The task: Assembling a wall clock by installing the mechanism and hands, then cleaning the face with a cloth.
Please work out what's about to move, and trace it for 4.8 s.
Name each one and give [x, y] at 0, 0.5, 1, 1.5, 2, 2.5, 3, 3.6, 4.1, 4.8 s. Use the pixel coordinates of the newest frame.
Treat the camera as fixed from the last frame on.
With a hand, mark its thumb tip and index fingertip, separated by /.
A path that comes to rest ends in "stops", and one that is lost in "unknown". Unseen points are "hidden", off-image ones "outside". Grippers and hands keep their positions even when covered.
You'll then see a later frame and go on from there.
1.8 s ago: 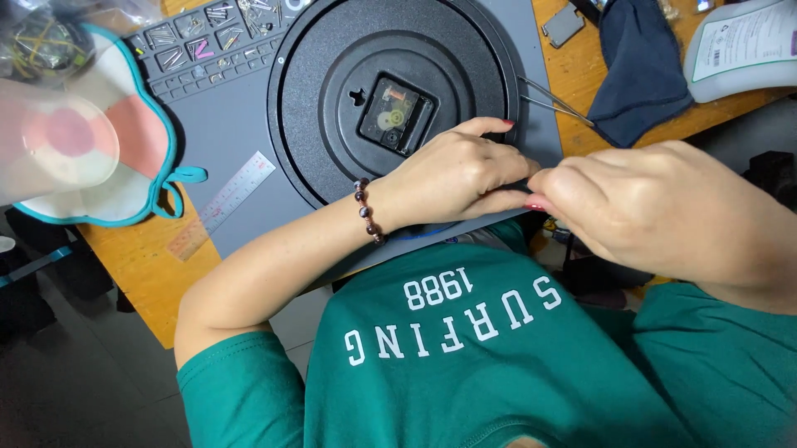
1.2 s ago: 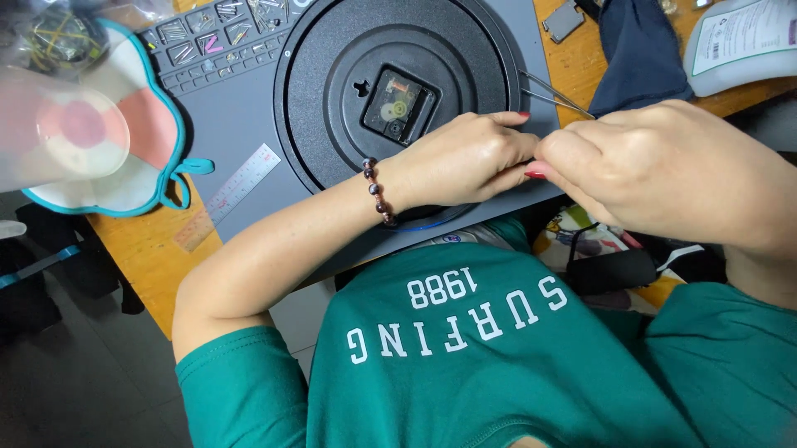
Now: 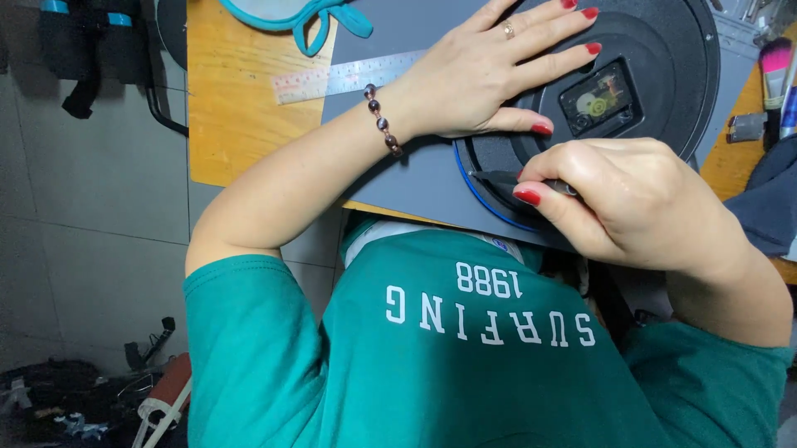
round wall clock with blue rim and black back: [588, 95] [584, 98] [576, 102] [580, 104] stops
slim gray screwdriver: [529, 184] [491, 187] [492, 189] [494, 191] hidden hidden hidden hidden hidden hidden
left hand: [553, 131]/[593, 48] [520, 93]/[559, 78] [495, 213]/[494, 198] [497, 215]/[511, 182] [492, 211]/[511, 175] [497, 204]/[500, 188] [497, 199]/[499, 173] [497, 201]/[490, 191] [500, 202]/[507, 202] [503, 198]/[516, 191]
right hand: [528, 194]/[535, 183] [485, 207]/[563, 211] [487, 239]/[512, 211] [497, 231]/[552, 218] [489, 212]/[557, 208] [470, 203]/[565, 204] [489, 193]/[568, 187] [486, 201]/[560, 194] [492, 196]/[558, 194] [536, 224]/[532, 190]

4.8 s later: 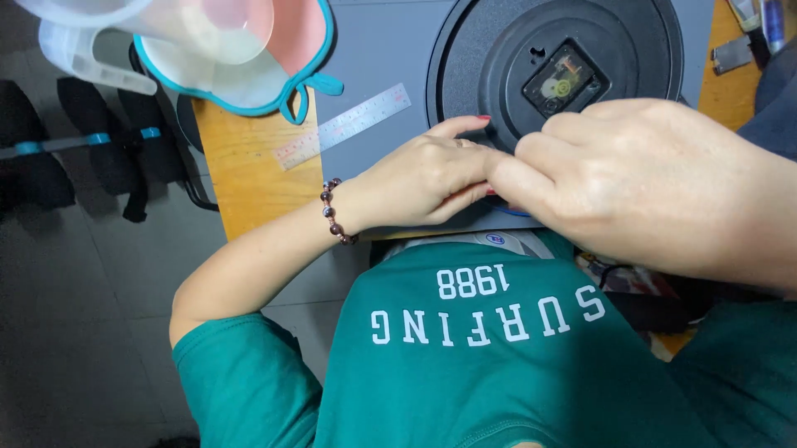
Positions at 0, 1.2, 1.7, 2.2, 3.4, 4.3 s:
slim gray screwdriver: hidden [553, 164] [742, 64] outside outside hidden
left hand: [495, 187]/[506, 178] [366, 68]/[388, 57] [430, 47]/[432, 36] outside outside outside
right hand: [532, 202]/[517, 173] [619, 138]/[616, 168] outside/[786, 103] outside outside outside

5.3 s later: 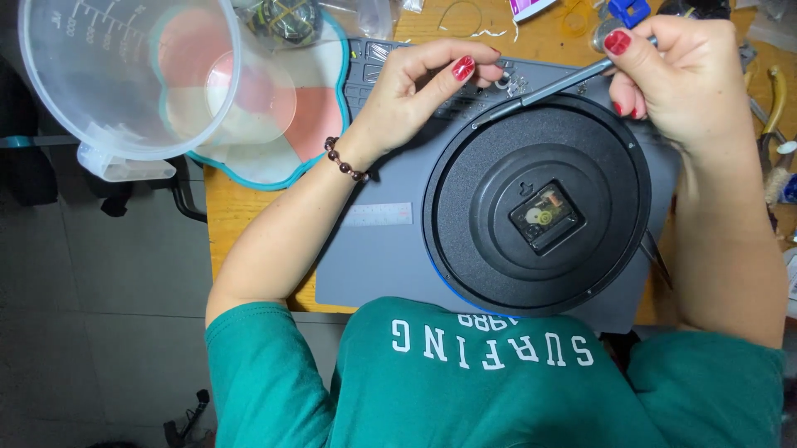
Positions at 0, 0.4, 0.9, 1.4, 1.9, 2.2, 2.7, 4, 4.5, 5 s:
slim gray screwdriver: [560, 85] [579, 63] [644, 70] [756, 150] [748, 140] [742, 151] [730, 160] [758, 168] [755, 121] [767, 128]
left hand: [469, 67]/[495, 57] [484, 95]/[498, 65] [496, 84]/[511, 74] [538, 90]/[555, 75] [720, 157]/[742, 122] [711, 155]/[730, 131] [693, 157]/[722, 136] [715, 56]/[731, 54] [679, 144]/[733, 112] [694, 113]/[717, 112]
right hand: [607, 31]/[612, 78] [650, 15]/[639, 59] [714, 43]/[701, 64] [770, 144]/outside [752, 146]/[776, 137] [718, 164]/[762, 141] [748, 178]/[741, 146] [789, 181]/outside [773, 92]/outside outside/[794, 114]

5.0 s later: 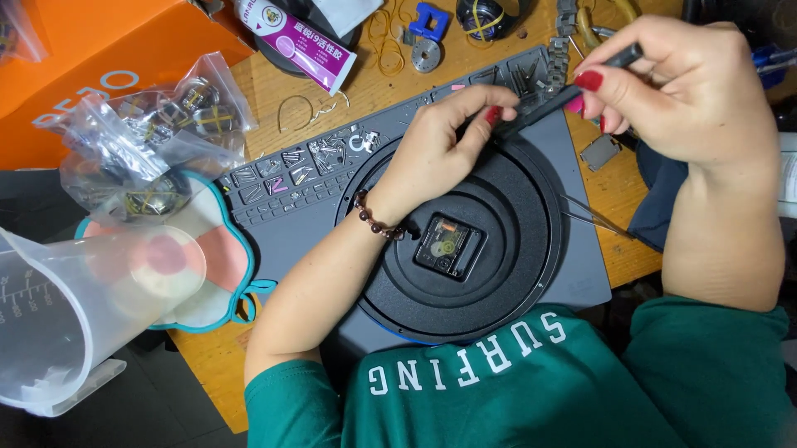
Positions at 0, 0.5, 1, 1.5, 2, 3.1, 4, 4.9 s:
round wall clock with blue rim and black back: [448, 236] [448, 236] [448, 236] [448, 236] [454, 241] [451, 275] [484, 257] [511, 253]
slim gray screwdriver: [567, 95] [585, 101] [597, 106] [572, 115] [582, 115] stops
left hand: [492, 116]/[515, 102] [487, 106]/[506, 97] [476, 133]/[512, 114] [356, 195]/[357, 161] [383, 291]/[342, 256] [298, 249]/[363, 240] [359, 250]/[381, 238] [400, 249]/[368, 195]
right hand: [588, 78]/[581, 72] [621, 71]/[612, 74] [655, 80]/[639, 79] [619, 152]/[604, 144] [537, 249]/[552, 209] [431, 399]/[396, 410] [572, 225]/[564, 173] [602, 244]/[602, 215]

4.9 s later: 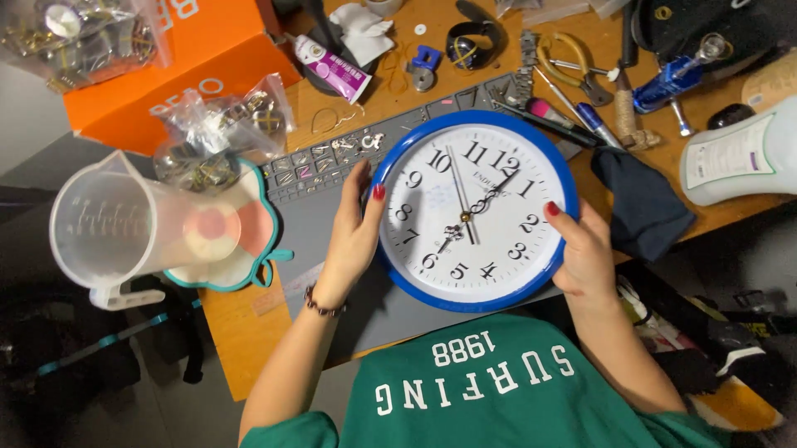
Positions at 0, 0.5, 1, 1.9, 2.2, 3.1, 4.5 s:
round wall clock with blue rim and black back: [473, 212] [434, 213] [435, 208] [424, 210] stops
left hand: [379, 190]/[363, 161] [349, 198]/[341, 176] [348, 197]/[339, 174] [312, 203]/[305, 179] [304, 206]/[303, 190] [315, 207]/[314, 194] [328, 218]/[325, 200]
right hand: [542, 200]/[547, 184] [510, 235]/[503, 216] [516, 213]/[505, 192] outside [336, 19]/[341, 15] outside outside

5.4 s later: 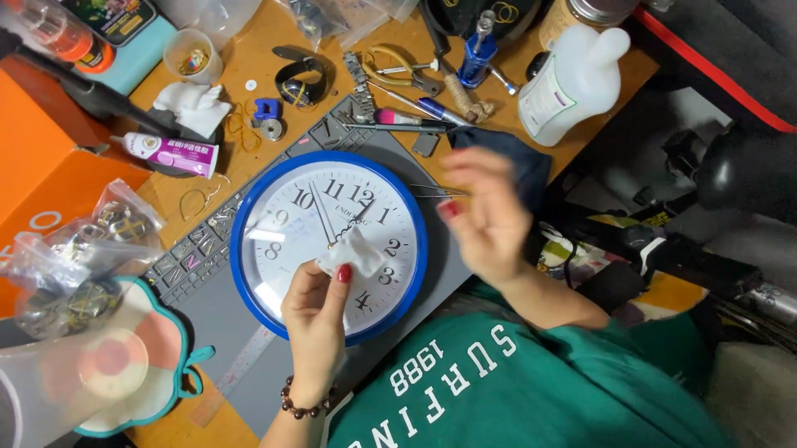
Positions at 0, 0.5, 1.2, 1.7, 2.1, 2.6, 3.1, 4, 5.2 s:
small white cleaning cloth: [352, 255] [365, 265] [462, 204] [494, 182] [498, 182] [497, 178] [495, 181] [517, 206] [667, 63]
white plastic bottle with label: [569, 87] [561, 93] [460, 144] [463, 139] [458, 135] [467, 132] [458, 134] [485, 141] [568, 95]
small white bottle cap: [613, 44] [613, 49] [476, 126] hidden hidden hidden hidden [576, 109] hidden
left hand: [345, 274]/[346, 261] [352, 284]/[353, 267] [447, 207]/[456, 201] [476, 184]/[495, 173] [475, 182]/[493, 171] [476, 179]/[496, 171] [472, 182]/[495, 173] [502, 207]/[504, 190] [575, 148]/[555, 58]
right hand: [454, 201]/[458, 180] [578, 40]/[632, 43] [454, 130]/[481, 111] [462, 113]/[501, 123] [465, 129]/[486, 117] [472, 128]/[488, 88] [482, 120]/[475, 105] [537, 211]/[515, 170] [658, 76]/[644, 34]

